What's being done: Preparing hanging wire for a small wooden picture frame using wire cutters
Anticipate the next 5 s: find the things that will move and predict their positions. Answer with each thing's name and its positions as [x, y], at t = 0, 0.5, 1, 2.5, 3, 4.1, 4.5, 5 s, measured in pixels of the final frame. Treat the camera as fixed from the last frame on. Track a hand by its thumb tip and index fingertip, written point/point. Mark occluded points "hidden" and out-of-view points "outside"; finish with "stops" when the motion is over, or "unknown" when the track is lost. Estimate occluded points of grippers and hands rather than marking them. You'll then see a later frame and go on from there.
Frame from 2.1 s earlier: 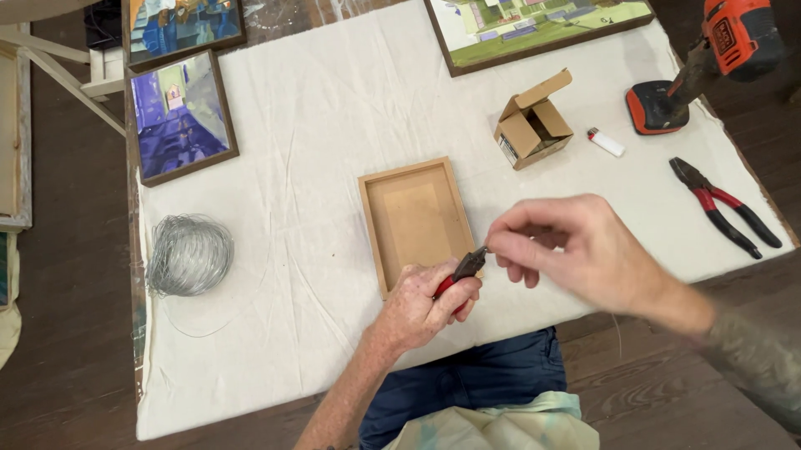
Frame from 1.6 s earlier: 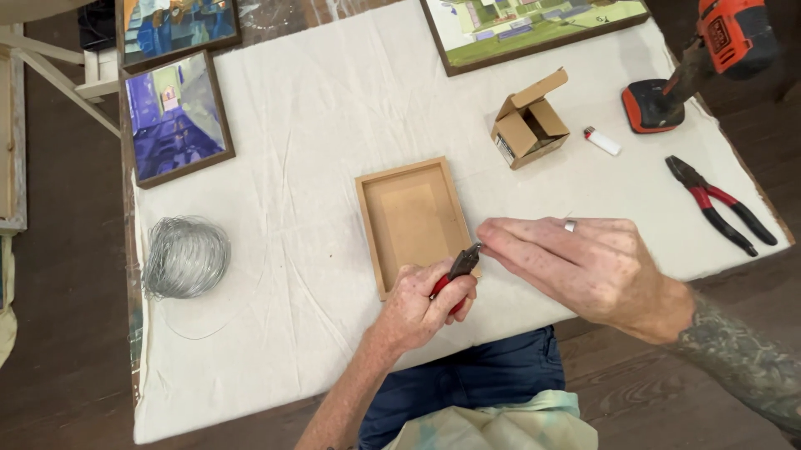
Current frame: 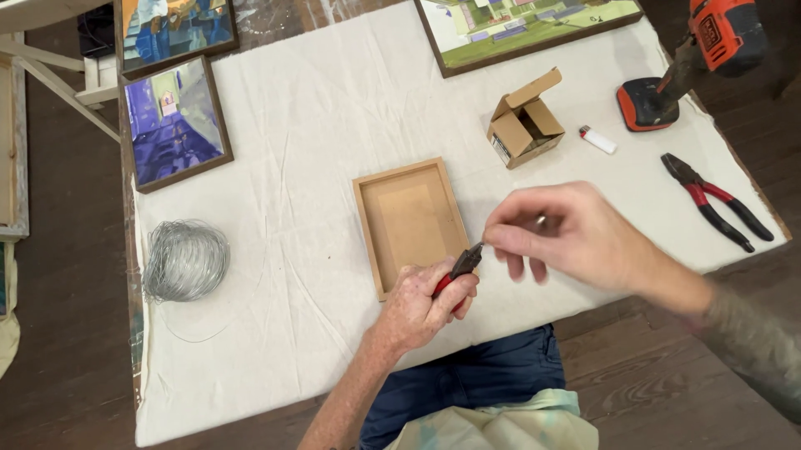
small red-handled wire cutters: [458, 270] [455, 268] [455, 271] [464, 271] [478, 277] [483, 251] stops
length of thin silver wire: [494, 241] [493, 236] [490, 247] [513, 226] [505, 198] [450, 205] [450, 219] [449, 221]
left hand: [469, 279]/[461, 296] [465, 276]/[467, 289] [467, 279]/[459, 297] [425, 266]/[498, 296] [450, 251]/[453, 238] [467, 235]/[457, 219] [468, 240]/[463, 211] [467, 245]/[463, 218]
right hand: [492, 242]/[487, 251] [490, 252]/[486, 238] [496, 257]/[487, 235] [449, 276]/[426, 272] [467, 294]/[486, 316] [470, 258]/[470, 243] [471, 256]/[473, 250] [470, 259]/[471, 252]

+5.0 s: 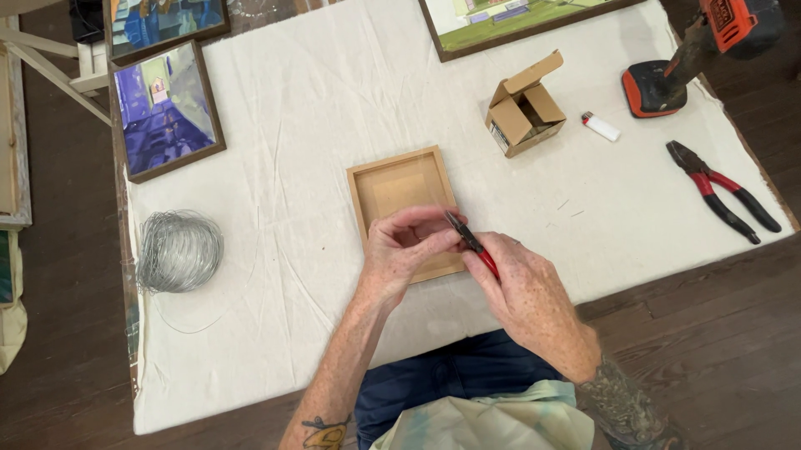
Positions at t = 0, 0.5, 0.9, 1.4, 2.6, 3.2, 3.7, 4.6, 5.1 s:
small red-handled wire cutters: [477, 246] [479, 247] [485, 243] [534, 227] [521, 234] [538, 261] [534, 280] [535, 279] [594, 224]
length of thin silver wire: [441, 212] [439, 209] [443, 221] [437, 136] [452, 179] [482, 189] [495, 190] [489, 211] [492, 182]
left hand: [459, 237]/[456, 209] [463, 245]/[453, 216] [462, 233]/[456, 205] [453, 209]/[463, 205] [476, 257]/[480, 242] [486, 267]/[491, 251] [488, 268]/[495, 248] [495, 272]/[491, 259] [505, 247]/[501, 239]
right hand: [462, 252]/[464, 245] [460, 252]/[473, 264] [462, 240]/[485, 260] [489, 241]/[491, 223] [490, 240]/[488, 243] [497, 264]/[495, 260] [498, 265]/[500, 257] [503, 268]/[511, 268] [568, 230]/[578, 245]

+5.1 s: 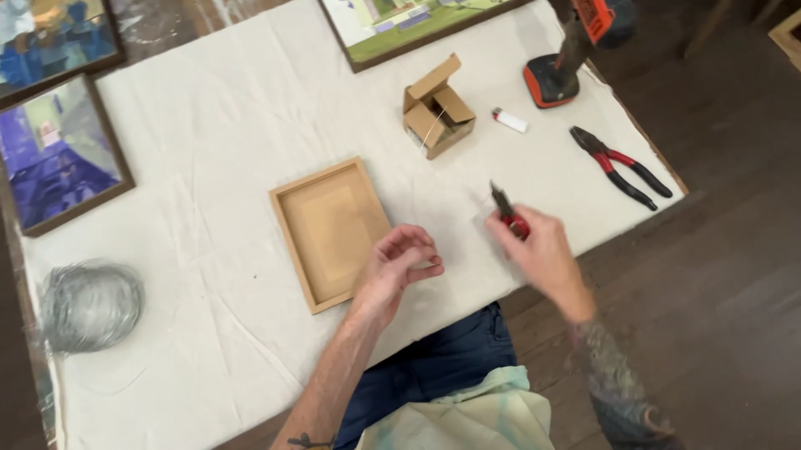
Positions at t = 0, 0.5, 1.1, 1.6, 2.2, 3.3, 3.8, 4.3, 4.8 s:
small red-handled wire cutters: [509, 215] [541, 182] [538, 194] stops
large red-and-black pliers: [615, 164] [615, 164] [622, 147] [525, 217] [508, 222] [503, 222] [450, 226] [439, 216] [450, 231]
length of thin silver wire: [413, 188] [424, 202] [466, 170] [544, 199] [537, 198] [544, 241] [595, 265] [590, 271] [600, 270]
left hand: [434, 249]/[430, 241] [428, 247]/[428, 242] [440, 246]/[443, 245] [471, 267]/[483, 263] [447, 262]/[440, 246] [419, 242]/[419, 239] [423, 262]/[425, 265] [420, 261]/[418, 264] [431, 281]/[435, 277]
right hand: [489, 225]/[500, 237] [540, 191]/[537, 191] [608, 155]/[625, 150] [488, 240]/[505, 207] [465, 226]/[484, 211] [497, 216]/[478, 181] [425, 202]/[420, 191] [416, 185]/[419, 178] [393, 201]/[426, 198]

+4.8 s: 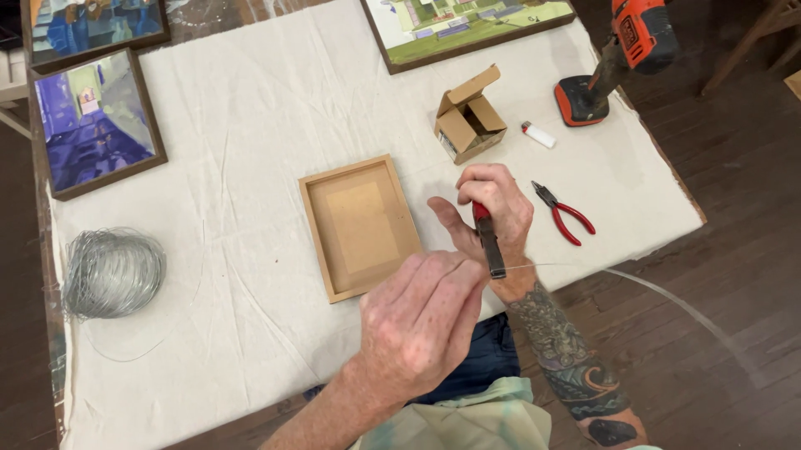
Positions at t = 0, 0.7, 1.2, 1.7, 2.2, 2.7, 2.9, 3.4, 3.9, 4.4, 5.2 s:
large red-and-black pliers: [486, 233] [482, 241] [471, 233] [622, 175] stops
length of thin silver wire: [638, 281] [603, 284] [640, 227] [493, 231] [405, 296] [380, 255] [380, 247] [376, 246] [378, 248] [380, 250] [392, 256]
left hand: [475, 275]/[478, 273] [472, 279]/[477, 279] [472, 264]/[471, 260] [383, 266]/[388, 272] [351, 329]/[351, 326] [311, 307]/[305, 297] [310, 303]/[297, 283] [326, 307]/[313, 278] [328, 304]/[316, 276] stops
right hand: [432, 199]/[463, 199] [437, 216]/[454, 208] [426, 218]/[444, 212] [600, 176]/[642, 179] [459, 253]/[437, 239] [352, 277]/[348, 275] [348, 273]/[344, 273] [342, 269]/[345, 271] [344, 272]/[348, 275] [352, 266]/[356, 268] [424, 247]/[422, 242]

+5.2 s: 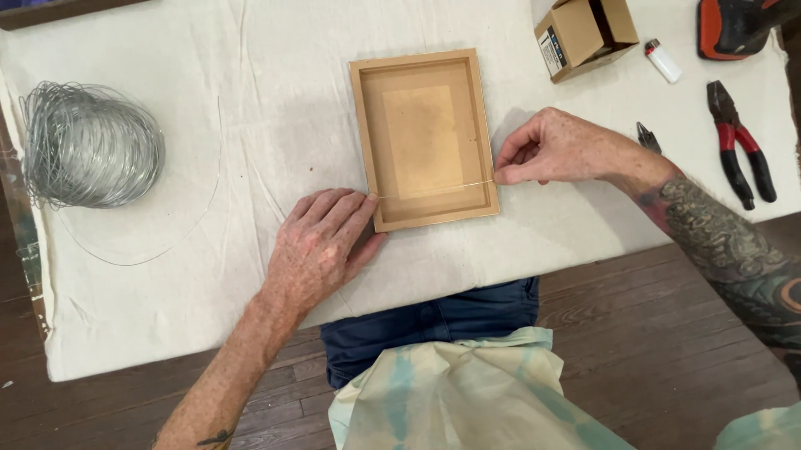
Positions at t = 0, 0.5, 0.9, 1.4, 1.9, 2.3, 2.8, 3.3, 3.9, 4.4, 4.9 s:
small red-handled wire cutters: [650, 141] [650, 141] [650, 141] [650, 141] [650, 141] [650, 141] [650, 141] [650, 141] [650, 141] [650, 141] [675, 162]
large red-and-black pliers: [736, 141] [736, 141] [736, 141] [736, 141] [736, 141] [736, 141] [736, 141] [736, 141] [736, 141] [753, 137] [793, 144]
length of thin silver wire: [463, 186] [460, 190] [459, 191] [459, 192] [458, 191] [457, 192] [514, 106] [546, 114] [551, 113] [533, 157] [581, 121]
left hand: [378, 232]/[376, 199] [379, 232]/[376, 201] [379, 235]/[376, 201] [379, 235]/[376, 201] [379, 233]/[375, 203] [379, 235]/[376, 203] [460, 208]/[456, 189] [534, 173]/[541, 154] [527, 185]/[533, 168] [534, 188]/[536, 156] [547, 190]/[549, 152]
right hand: [501, 181]/[498, 175] [497, 184]/[500, 180] [499, 184]/[503, 179] [495, 183]/[497, 179] [496, 182]/[500, 178] [485, 189]/[501, 182] [518, 112]/[526, 108] [632, 163]/[651, 143] [695, 109]/[691, 100] [734, 151]/[758, 140] [647, 182]/[677, 153]

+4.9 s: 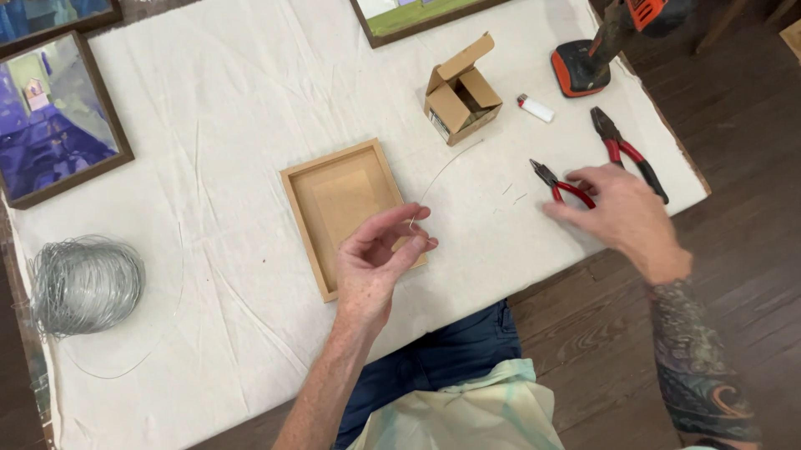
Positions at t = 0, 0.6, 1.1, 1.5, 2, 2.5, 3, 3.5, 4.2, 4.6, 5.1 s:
small red-handled wire cutters: [559, 186] [486, 250] [468, 251] [462, 243] [433, 251] [417, 269] [410, 269] [413, 268] [398, 256] [397, 256] [412, 280]
length of thin silver wire: [432, 184] [449, 249] [497, 206] [475, 194] [453, 188] [466, 219] [431, 236] [439, 255] [460, 226] [432, 214] [430, 251]
left hand: [424, 240]/[416, 211] [445, 252]/[441, 210] [437, 270]/[441, 230] [432, 248]/[407, 211] [443, 258]/[453, 246] [434, 287]/[435, 300] [432, 281]/[437, 292] [429, 275]/[431, 295] [406, 264]/[408, 286] [404, 269]/[411, 277] [425, 290]/[420, 311]
right hand: [541, 208]/[567, 177] [466, 258]/[455, 250] [446, 258]/[438, 238] [490, 233]/[454, 221] [466, 242]/[453, 185] [432, 242]/[412, 223] [425, 243]/[416, 235] [432, 241]/[422, 233] [429, 259]/[413, 213] [425, 241]/[425, 221] [421, 226]/[411, 233]

